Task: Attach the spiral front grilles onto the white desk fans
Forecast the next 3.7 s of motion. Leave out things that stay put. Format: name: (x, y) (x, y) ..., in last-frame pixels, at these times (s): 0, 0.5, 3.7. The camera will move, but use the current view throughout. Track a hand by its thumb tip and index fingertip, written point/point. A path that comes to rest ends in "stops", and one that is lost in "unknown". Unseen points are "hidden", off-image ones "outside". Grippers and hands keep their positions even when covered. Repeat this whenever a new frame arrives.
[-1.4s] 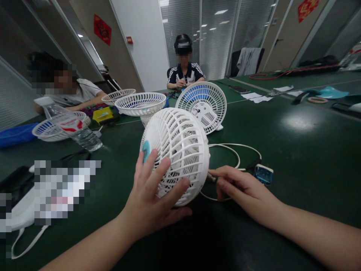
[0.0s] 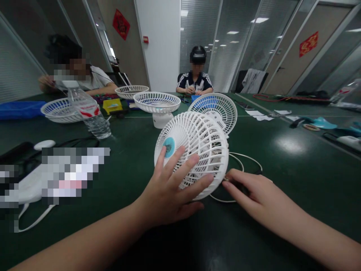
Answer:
white spiral front grille with blue center: (183, 151) (179, 153) (286, 131)
white desk fan with cable: (214, 157) (189, 173) (291, 127)
white desk fan with slotted motor cover: (214, 112) (214, 112) (216, 174)
left hand: (198, 205)/(211, 181) (189, 206)/(200, 180) (201, 233)/(203, 218)
right hand: (224, 184)/(226, 190) (217, 173)/(220, 176) (292, 131)/(311, 129)

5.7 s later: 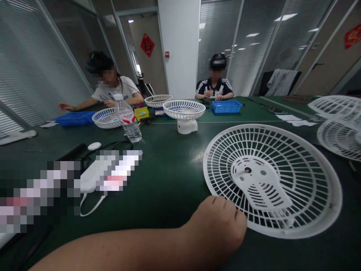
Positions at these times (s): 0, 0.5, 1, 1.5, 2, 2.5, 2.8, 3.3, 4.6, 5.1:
white spiral front grille with blue center: hidden (277, 118) (274, 125) (258, 151) (241, 158) (241, 159) (240, 159) (240, 159) (241, 159) (237, 159)
white desk fan with slotted motor cover: (264, 178) (263, 179) (243, 166) (245, 171) (249, 164) (249, 164) (249, 164) (249, 163) (250, 163) (246, 163)
left hand: (236, 222)/(233, 224) (240, 226)/(233, 221) (227, 206)/(224, 203) (215, 188)/(218, 191) (197, 156)/(200, 150) (195, 153)/(195, 147) (196, 152)/(195, 146) stops

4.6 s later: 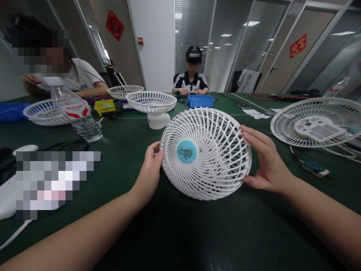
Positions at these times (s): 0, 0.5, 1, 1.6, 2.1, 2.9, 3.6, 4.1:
right hand: (237, 179)/(244, 135) (259, 155)/(250, 137) (245, 160)/(244, 165) (244, 161)/(245, 166) (239, 163)/(240, 168) (244, 160)/(249, 168) (242, 158)/(244, 165) (239, 158)/(240, 166)

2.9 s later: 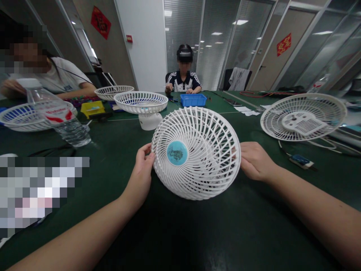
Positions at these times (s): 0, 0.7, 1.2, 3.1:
right hand: (235, 158)/(239, 165) (233, 156)/(235, 163) (230, 156)/(232, 164) (223, 149)/(223, 144)

